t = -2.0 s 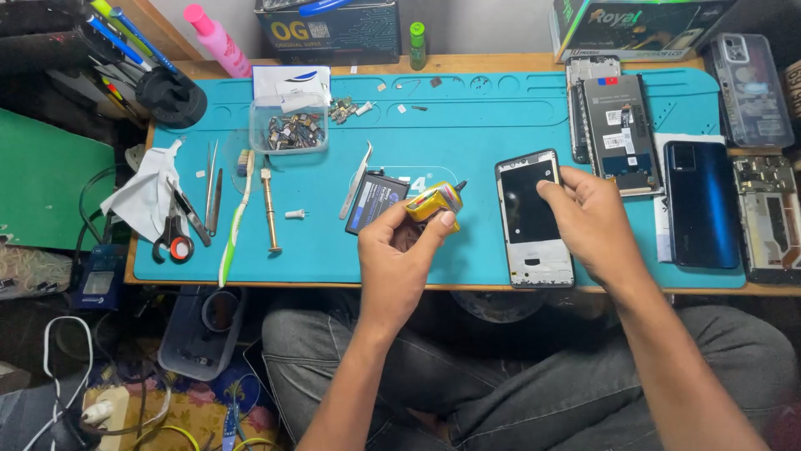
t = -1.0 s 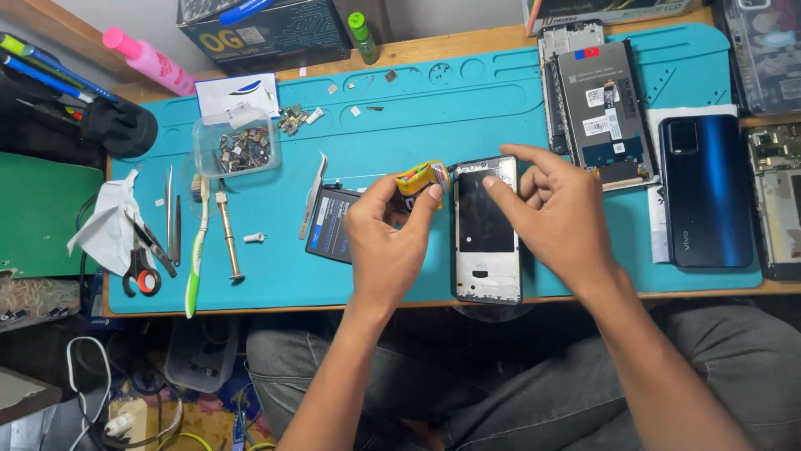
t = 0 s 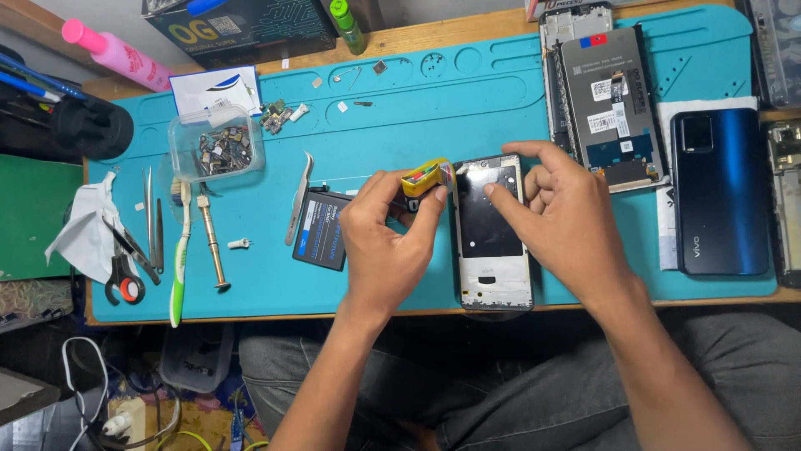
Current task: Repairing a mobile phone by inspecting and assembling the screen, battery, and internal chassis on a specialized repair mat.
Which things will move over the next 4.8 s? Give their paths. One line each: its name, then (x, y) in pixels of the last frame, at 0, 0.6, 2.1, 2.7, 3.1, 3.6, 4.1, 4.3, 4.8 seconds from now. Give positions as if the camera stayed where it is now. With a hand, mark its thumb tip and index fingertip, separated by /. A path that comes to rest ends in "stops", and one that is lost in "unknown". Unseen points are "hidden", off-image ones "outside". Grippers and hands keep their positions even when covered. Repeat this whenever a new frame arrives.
yellow glue tube: (424, 183) (428, 185) (419, 181) (416, 182) (417, 185) (419, 192) (417, 199) stops
black and silver phone chassis: (492, 232) (491, 234) (487, 234) (484, 236) (478, 238) (472, 239) stops
left hand: (439, 194)/(433, 172) (440, 195)/(435, 177) (432, 190)/(431, 179) (428, 189)/(425, 186) (425, 191)/(422, 191) (426, 198)/(422, 204) stops
right hand: (494, 195)/(504, 153) (492, 197)/(501, 156) (492, 195)/(498, 154) (515, 188)/(495, 159) (517, 193)/(496, 161) (511, 197)/(494, 160) (503, 199)/(489, 158) stops

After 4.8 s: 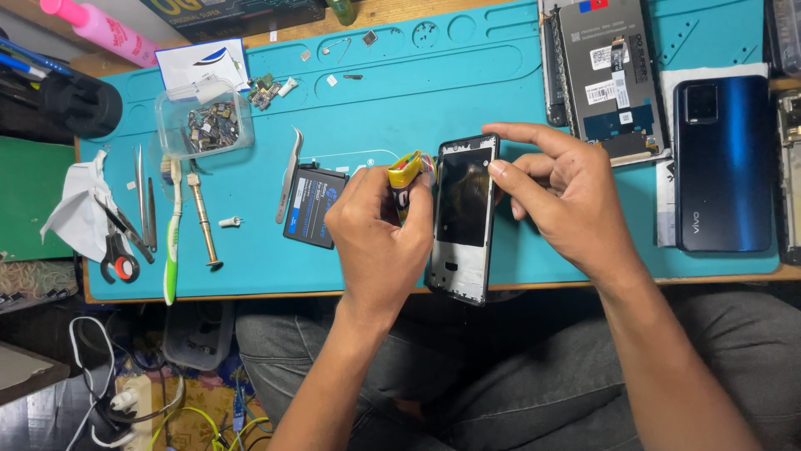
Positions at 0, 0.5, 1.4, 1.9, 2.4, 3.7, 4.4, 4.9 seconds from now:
yellow glue tube: (408, 175) (409, 185) (407, 203) (408, 219) (405, 217) (408, 211) (408, 217) (408, 224)
left hand: (419, 178)/(416, 188) (416, 192)/(414, 196) (416, 208)/(411, 220) (414, 224)/(410, 234) (415, 223)/(410, 231) (416, 217)/(414, 219) (417, 223)/(413, 230) (414, 229)/(409, 240)

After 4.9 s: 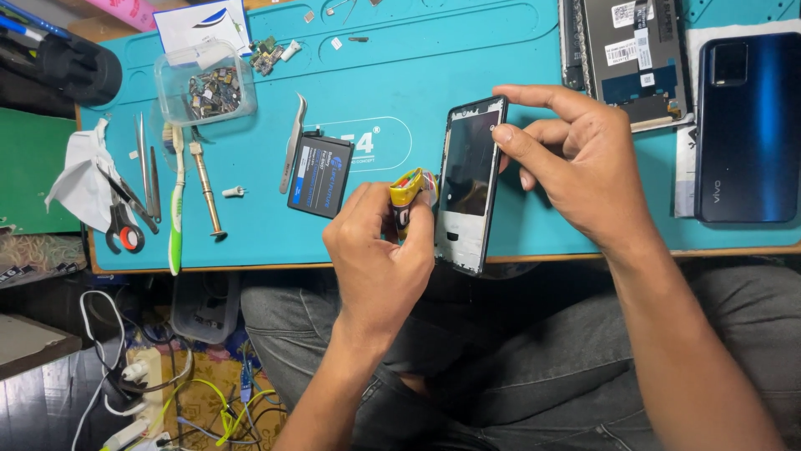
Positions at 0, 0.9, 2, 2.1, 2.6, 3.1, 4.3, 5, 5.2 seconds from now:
yellow glue tube: (411, 193) (409, 212) (405, 244) (404, 247) (403, 254) (401, 267) (368, 216) (398, 80) (403, 74)
black and silver phone chassis: (471, 184) (471, 183) (469, 181) (471, 180) (470, 177) (470, 176) (480, 147) (534, 55) (536, 54)
left hand: (417, 198)/(412, 209) (415, 219)/(410, 230) (414, 248)/(409, 259) (414, 251)/(409, 263) (412, 261)/(411, 262) (411, 274)/(410, 268) (369, 233)/(378, 208) (416, 83)/(414, 88) (419, 74)/(413, 78)
right hand: (500, 141)/(494, 94) (500, 140)/(495, 90) (499, 134)/(496, 86) (498, 133)/(497, 84) (496, 130)/(496, 83) (497, 130)/(497, 83) (524, 111)/(523, 84) (560, 102)/(629, 67) (550, 116)/(627, 69)

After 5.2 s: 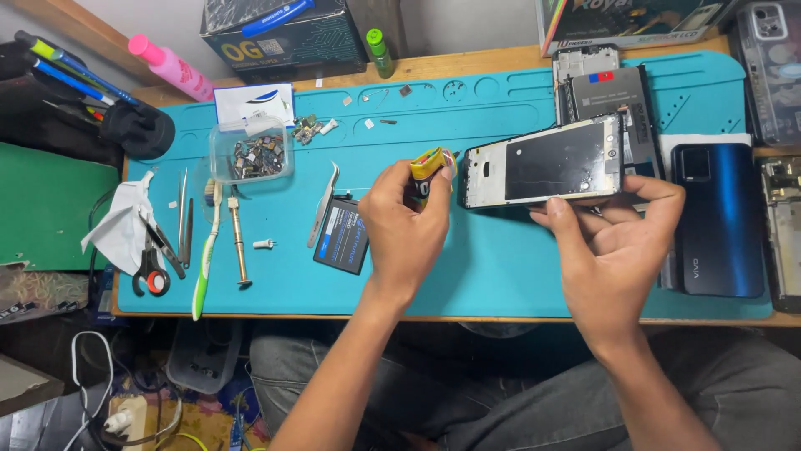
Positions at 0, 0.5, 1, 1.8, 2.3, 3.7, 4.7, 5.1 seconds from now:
left hand: (444, 170)/(439, 172) (446, 173)/(440, 180) (445, 172)/(438, 182) (444, 173)/(439, 191) (443, 176)/(440, 190) (444, 173)/(437, 190) (443, 178)/(437, 194) (440, 186)/(436, 200)

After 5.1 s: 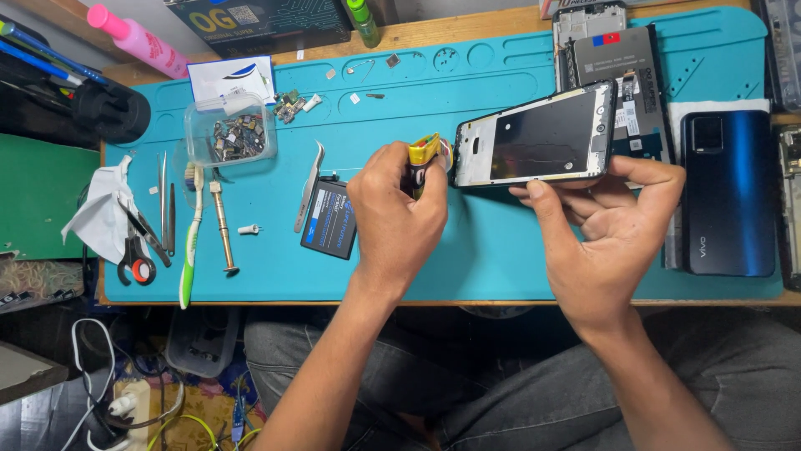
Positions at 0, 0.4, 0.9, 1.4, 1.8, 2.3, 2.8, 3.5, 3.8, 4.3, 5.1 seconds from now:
yellow glue tube: (428, 155) (427, 161) (427, 167) (426, 175) (426, 181) (426, 183) (424, 180) (422, 189) stops
left hand: (429, 166)/(425, 181) (429, 171)/(423, 185) (429, 177)/(425, 189) (428, 186)/(421, 198) (429, 193)/(424, 201) (429, 195)/(426, 201) (432, 187)/(429, 194) (429, 195)/(423, 205) (429, 195)/(422, 207) (428, 197)/(424, 206) (427, 201)/(422, 209)

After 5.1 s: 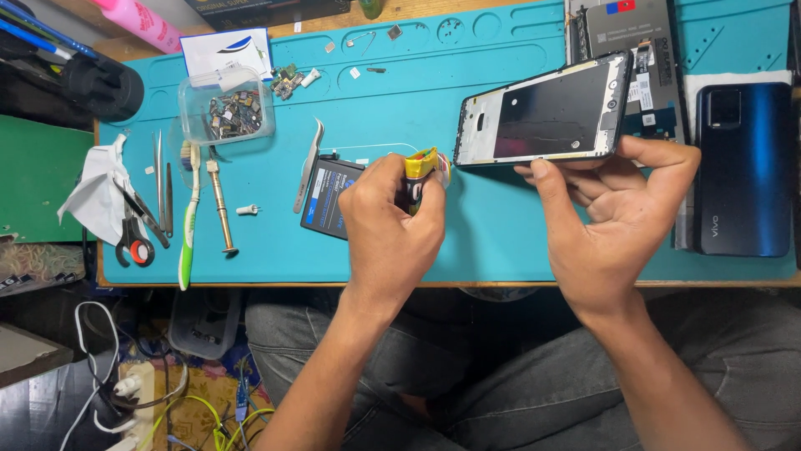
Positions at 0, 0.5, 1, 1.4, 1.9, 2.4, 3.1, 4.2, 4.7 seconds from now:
yellow glue tube: (425, 169) (445, 186) (425, 132) (431, 143) (445, 147) (440, 146) (425, 131) (441, 127) (442, 126)
black and silver phone chassis: (544, 111) (546, 117) (514, 120) (497, 180) (495, 190) (497, 183) (493, 184) stops
left hand: (429, 180)/(424, 188) (440, 194)/(456, 173) (416, 137)/(434, 114) (416, 151)/(443, 127) (439, 149)/(460, 140) (432, 142)/(453, 136) (439, 140)/(436, 146) (448, 132)/(441, 147) (450, 131)/(443, 147)
right hand: (543, 172)/(622, 150) (543, 172)/(626, 149) (538, 217)/(568, 174) (576, 164)/(529, 156) (560, 171)/(519, 164) (552, 175)/(522, 152) (537, 180)/(519, 159) stops

